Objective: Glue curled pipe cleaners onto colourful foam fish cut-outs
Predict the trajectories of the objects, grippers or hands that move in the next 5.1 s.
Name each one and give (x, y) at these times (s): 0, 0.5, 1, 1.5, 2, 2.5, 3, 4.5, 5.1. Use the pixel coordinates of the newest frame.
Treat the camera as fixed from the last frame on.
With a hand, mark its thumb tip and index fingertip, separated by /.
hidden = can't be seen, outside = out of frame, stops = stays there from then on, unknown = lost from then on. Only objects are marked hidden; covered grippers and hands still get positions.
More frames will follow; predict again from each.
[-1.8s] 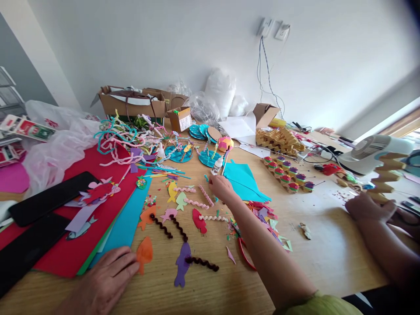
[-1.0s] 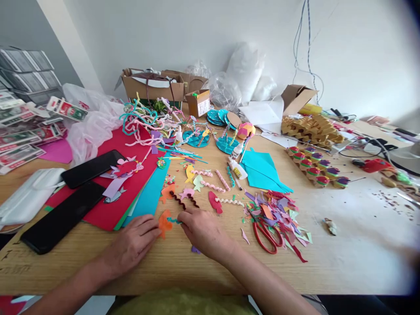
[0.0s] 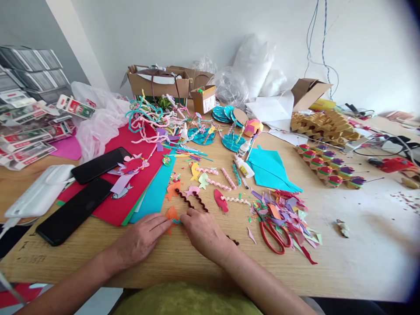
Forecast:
left hand: (161, 230)/(174, 224) (164, 231)/(176, 222) (166, 232)/(176, 224) (162, 227)/(177, 222) (163, 227)/(177, 220) (162, 222)/(174, 220) (162, 231)/(178, 225) (165, 229)/(177, 224) (157, 230)/(173, 225)
right hand: (190, 224)/(184, 226) (184, 223)/(180, 228) (181, 226)/(179, 230) (182, 225)/(178, 228) (182, 226)/(178, 226) (180, 228)/(177, 227) (186, 223)/(180, 225) (184, 219)/(180, 222) (184, 220)/(179, 223)

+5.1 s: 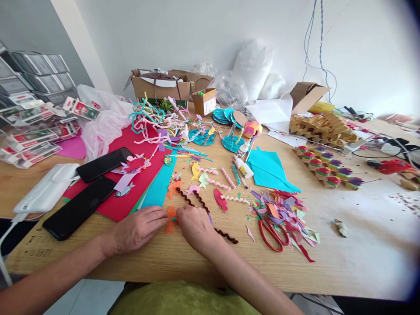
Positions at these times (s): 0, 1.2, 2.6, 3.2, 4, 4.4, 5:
orange foam fish: (171, 217) (170, 213) hidden (174, 238) (153, 248) (112, 239) (108, 236)
teal curled pipe cleaner: (175, 220) (183, 219) (207, 224) (188, 230) (163, 244) (116, 240) (130, 241)
left hand: (159, 226)/(174, 222) (165, 221)/(174, 217) (186, 239)/(198, 239) (158, 225)/(170, 226) (92, 188)/(82, 173) (82, 190)/(77, 174) (140, 217)/(157, 213)
right hand: (185, 217)/(180, 221) (194, 221)/(191, 223) (230, 226)/(226, 226) (197, 220)/(195, 223) (182, 239)/(180, 241) (136, 241)/(136, 239) (225, 213)/(220, 212)

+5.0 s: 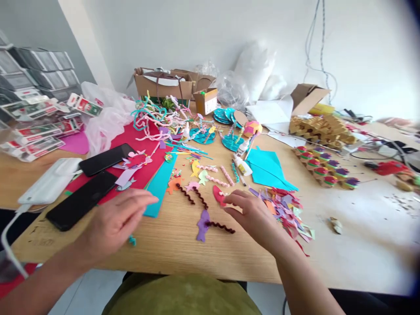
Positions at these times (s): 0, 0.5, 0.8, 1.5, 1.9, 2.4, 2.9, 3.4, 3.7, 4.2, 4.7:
purple foam fish: (203, 225) (207, 225) (202, 225) (193, 225) (193, 226) (192, 227) (189, 225) (175, 216) (173, 211) stops
dark brown curled pipe cleaner: (220, 227) (222, 226) (216, 227) (200, 230) (201, 231) (199, 231) (200, 230) (184, 220) (177, 211) stops
left hand: (143, 207)/(159, 203) (193, 223)/(204, 224) (172, 207)/(178, 204) (180, 220)/(191, 218) (178, 226)/(188, 226) (177, 225)/(187, 224) (175, 226)/(186, 224) (163, 216)/(171, 211) (165, 216)/(173, 212) (160, 211)/(178, 209) (159, 213)/(179, 208)
right hand: (224, 207)/(219, 207) (226, 230)/(222, 228) (221, 231)/(215, 231) (208, 233)/(204, 235) (207, 234)/(202, 234) (206, 232)/(205, 232) (202, 234)/(201, 232) (189, 223)/(182, 219) (186, 214)/(182, 215) (188, 213)/(183, 214) (183, 216)/(180, 213)

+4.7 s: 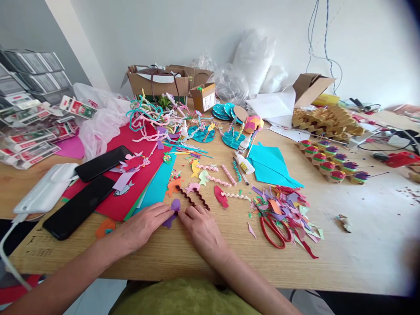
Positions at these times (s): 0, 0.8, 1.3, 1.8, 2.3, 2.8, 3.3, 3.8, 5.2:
left hand: (158, 218)/(178, 211) (156, 216)/(177, 211) (163, 218)/(179, 212) (150, 217)/(176, 210) (156, 216)/(179, 212) (161, 215)/(178, 212) (146, 214)/(168, 213) (142, 208)/(154, 208) (182, 119)/(185, 116)
right hand: (184, 220)/(180, 216) (183, 220)/(180, 216) (183, 220)/(179, 214) (183, 219)/(179, 214) (184, 220)/(179, 214) (183, 219)/(180, 216) (187, 220)/(178, 212) (187, 222)/(178, 218) (248, 210)/(238, 209)

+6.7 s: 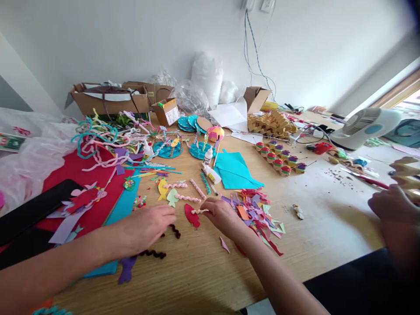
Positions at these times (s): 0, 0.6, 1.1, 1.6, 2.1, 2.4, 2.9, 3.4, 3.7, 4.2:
left hand: (166, 224)/(179, 230) (181, 220)/(194, 223) (180, 216)/(196, 219) (184, 218)/(197, 219) (175, 213)/(190, 216) (139, 181)/(152, 181) (113, 182)/(120, 179) (107, 175)/(113, 174) (124, 176)/(124, 175) (135, 181)/(136, 175)
right hand: (205, 211)/(199, 213) (200, 212)/(196, 214) (199, 212)/(194, 215) (199, 212)/(191, 212) (199, 212)/(193, 215) (203, 210)/(196, 208) (203, 229)/(198, 235) (203, 236)/(199, 243) (199, 239)/(195, 247) (195, 243)/(191, 250)

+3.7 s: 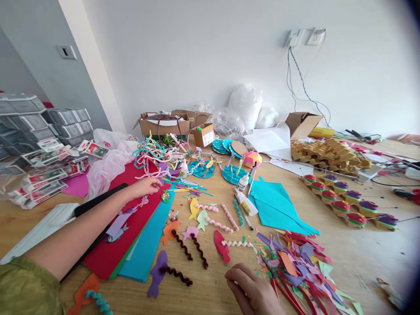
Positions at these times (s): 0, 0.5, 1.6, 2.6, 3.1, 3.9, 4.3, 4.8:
small round dish of multicoloured sequins: (165, 196) (166, 193) (169, 189) (199, 219) (193, 221) (194, 227) (192, 228) (196, 230)
left hand: (164, 188)/(163, 187) (171, 194)/(172, 189) (169, 190)/(173, 180) (185, 207)/(189, 195) (190, 224)/(190, 204) (192, 229)/(189, 209) (189, 229)/(188, 207) (196, 237)/(193, 215)
right hand: (231, 278)/(225, 286) (226, 281)/(219, 289) (225, 277)/(219, 284) (200, 223)/(204, 224) (195, 229)/(199, 227) (197, 230)/(201, 229) (197, 229)/(202, 224) (199, 226)/(204, 225)

